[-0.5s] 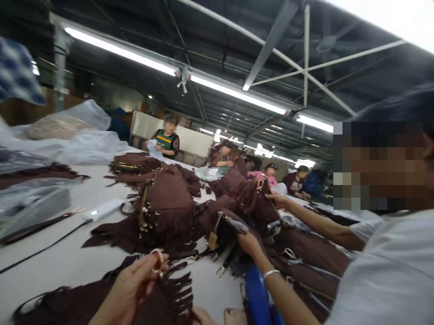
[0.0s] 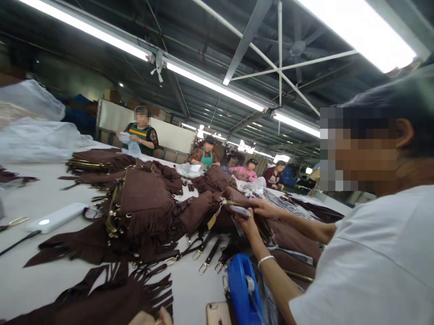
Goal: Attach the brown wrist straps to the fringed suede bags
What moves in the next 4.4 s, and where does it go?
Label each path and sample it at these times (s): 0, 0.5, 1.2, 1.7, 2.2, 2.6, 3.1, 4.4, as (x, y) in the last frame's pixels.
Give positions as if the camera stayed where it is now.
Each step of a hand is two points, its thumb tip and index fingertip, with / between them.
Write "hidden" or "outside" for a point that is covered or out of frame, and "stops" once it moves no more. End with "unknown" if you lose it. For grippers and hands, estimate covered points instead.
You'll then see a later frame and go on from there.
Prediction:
brown fringed suede bag: (95, 302) (95, 302) outside outside outside outside outside outside
brown wrist strap with gold clasp: (139, 313) outside outside outside outside outside outside outside
right hand: (230, 219)/(227, 212) (198, 262)/(189, 266) outside outside unknown

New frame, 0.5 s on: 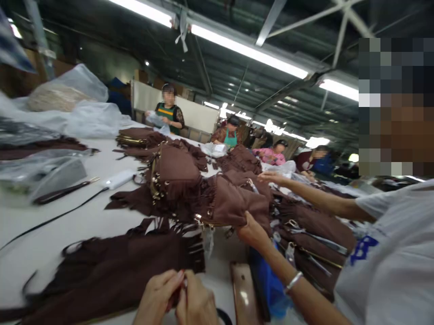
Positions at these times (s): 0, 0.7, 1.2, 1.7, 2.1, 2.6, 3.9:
brown fringed suede bag: (119, 275) (113, 280) (111, 283) (116, 282) (114, 279) (111, 287) (110, 294)
brown wrist strap with gold clasp: (180, 289) (184, 307) (185, 305) (186, 309) (187, 313) (187, 288) (175, 320)
left hand: (186, 268)/(177, 293) (137, 324)/(146, 307) (178, 286)/(179, 291) (155, 318)/(162, 295) (176, 291)/(175, 280) (176, 292)/(178, 275) (174, 282)/(175, 291)
right hand: (226, 231)/(217, 232) (201, 315)/(193, 310) (193, 292)/(190, 295) unknown

